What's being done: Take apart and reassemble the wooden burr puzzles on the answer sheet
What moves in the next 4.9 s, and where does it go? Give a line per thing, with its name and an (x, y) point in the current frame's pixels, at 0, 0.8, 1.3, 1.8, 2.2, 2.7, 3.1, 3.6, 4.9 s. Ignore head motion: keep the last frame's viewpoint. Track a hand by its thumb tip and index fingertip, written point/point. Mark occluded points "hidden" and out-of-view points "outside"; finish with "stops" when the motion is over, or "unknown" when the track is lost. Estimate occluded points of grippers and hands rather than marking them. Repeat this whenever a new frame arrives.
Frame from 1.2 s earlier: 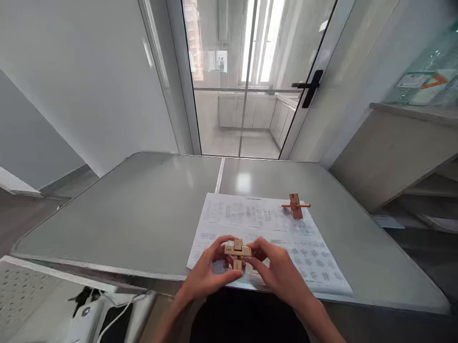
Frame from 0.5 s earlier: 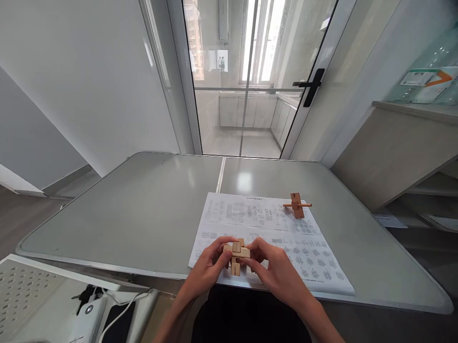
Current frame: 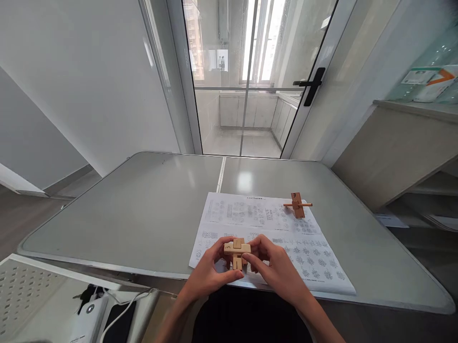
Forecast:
light wooden burr puzzle: (237, 252) (235, 252) (231, 245) (230, 242) (231, 241) (234, 242) (240, 251) (242, 253) (239, 260)
light notched wooden puzzle piece: hidden hidden (242, 255) (251, 240) (268, 252) (250, 247) (250, 252) hidden hidden
left hand: (244, 276)/(240, 243) (241, 273)/(238, 244) (239, 258)/(230, 234) (237, 256)/(229, 234) (241, 254)/(232, 232) (244, 260)/(234, 230) (250, 271)/(241, 239) (249, 269)/(244, 243) (248, 287)/(244, 245)
right hand: (243, 252)/(249, 256) (241, 251)/(245, 258) (245, 264)/(245, 238) (252, 241)/(248, 230) (270, 228)/(255, 251) (255, 243)/(245, 257) (252, 243)/(255, 270) (251, 252)/(255, 271) (251, 253)/(256, 275)

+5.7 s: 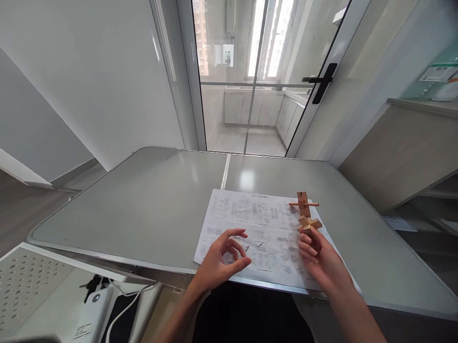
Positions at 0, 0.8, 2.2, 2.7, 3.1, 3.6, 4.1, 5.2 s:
light wooden burr puzzle: (309, 226) (319, 222) stops
left hand: (249, 260)/(247, 234) (248, 252)/(249, 242) (244, 246)/(247, 243) stops
right hand: (307, 227)/(304, 231) (282, 240)/(280, 250) (284, 240)/(281, 249) stops

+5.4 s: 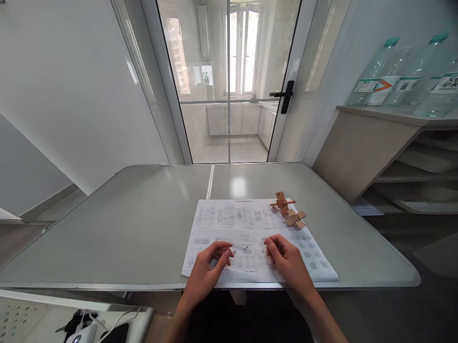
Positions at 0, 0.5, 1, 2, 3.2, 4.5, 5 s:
reddish-brown slotted puzzle piece: (282, 203) (282, 203) (282, 203) (280, 202) (234, 260) (231, 258) (230, 255)
reddish-brown notched puzzle piece: (283, 204) (283, 204) (283, 204) (283, 203) (237, 263) stops
left hand: (229, 251)/(233, 249) (230, 251)/(233, 248) (230, 251)/(233, 248) (230, 252)/(233, 250) (244, 291)/(237, 243) stops
right hand: (267, 240)/(266, 249) (267, 239)/(266, 249) (267, 239)/(266, 249) (262, 211)/(276, 196) (244, 258)/(255, 272) (244, 250)/(245, 256) (242, 247)/(244, 254)

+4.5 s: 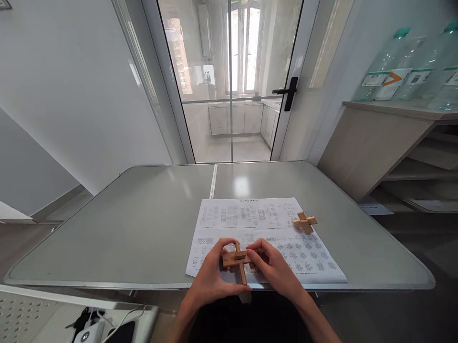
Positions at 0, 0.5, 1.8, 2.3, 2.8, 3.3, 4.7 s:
reddish-brown slotted puzzle piece: (235, 258) (234, 256) (246, 236) stops
reddish-brown slotted puzzle piece: (239, 257) (237, 254) (230, 248) (232, 243) (228, 239) (230, 243) (255, 227)
reddish-brown notched puzzle piece: (240, 264) (239, 264) (229, 257) (230, 261) (224, 257) (213, 255) (215, 250)
left hand: (250, 291)/(237, 245) (248, 290)/(236, 247) (235, 265)/(221, 230) (235, 269)/(224, 233) (225, 261)/(223, 232) (223, 247)/(228, 233) (220, 245)/(224, 233)
right hand: (248, 250)/(250, 257) (247, 247)/(248, 254) (245, 258)/(238, 237) (239, 264)/(228, 247) (235, 257)/(226, 243) (235, 255)/(226, 243) (265, 231)/(260, 227)

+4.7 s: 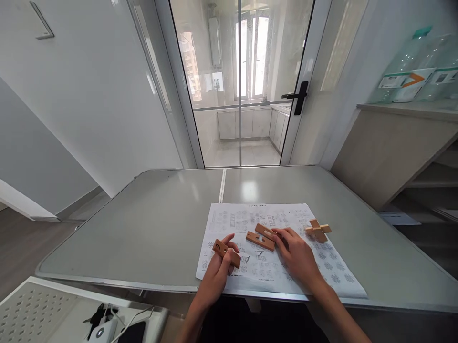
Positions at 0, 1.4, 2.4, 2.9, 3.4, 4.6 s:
reddish-brown slotted puzzle piece: (260, 240) (264, 241) hidden hidden hidden (230, 210)
reddish-brown slotted puzzle piece: (266, 232) (266, 231) hidden hidden hidden (230, 206)
reddish-brown notched puzzle piece: (226, 252) (264, 253) (239, 224) (240, 227) hidden (230, 216)
left hand: (231, 248)/(234, 237) (263, 244)/(259, 234) (240, 221)/(242, 219) (237, 213)/(237, 212) (244, 221)/(236, 208) (237, 215)/(226, 204)
right hand: (276, 236)/(271, 232) (269, 241)/(266, 231) (277, 236)/(273, 232) (277, 237)/(273, 233) (277, 236)/(273, 232) (304, 235)/(301, 230)

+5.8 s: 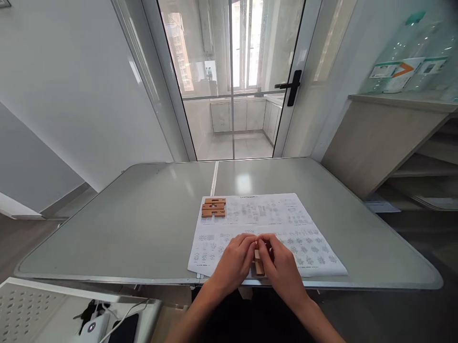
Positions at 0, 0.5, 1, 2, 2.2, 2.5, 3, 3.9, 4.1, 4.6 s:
light wooden burr puzzle: (258, 259) (258, 253) (258, 250) (245, 264) (241, 264) (242, 260) (242, 259) (228, 246) (227, 245) (228, 250)
left hand: (256, 244)/(267, 243) (250, 241)/(257, 242) (261, 274)/(257, 240) (252, 293)/(245, 248) (239, 278)/(247, 263) (234, 263)/(251, 253) (247, 267)/(255, 256) (224, 233)/(234, 241) (224, 237)/(231, 241) (226, 244)/(233, 248)
right hand: (260, 241)/(256, 247) (258, 253)/(255, 252) (265, 252)/(263, 250) (263, 272)/(252, 265) (261, 274)/(248, 270) (262, 270)/(249, 267) (261, 270)/(254, 271) (261, 238)/(258, 246) (253, 230)/(253, 235) (237, 235)/(234, 234)

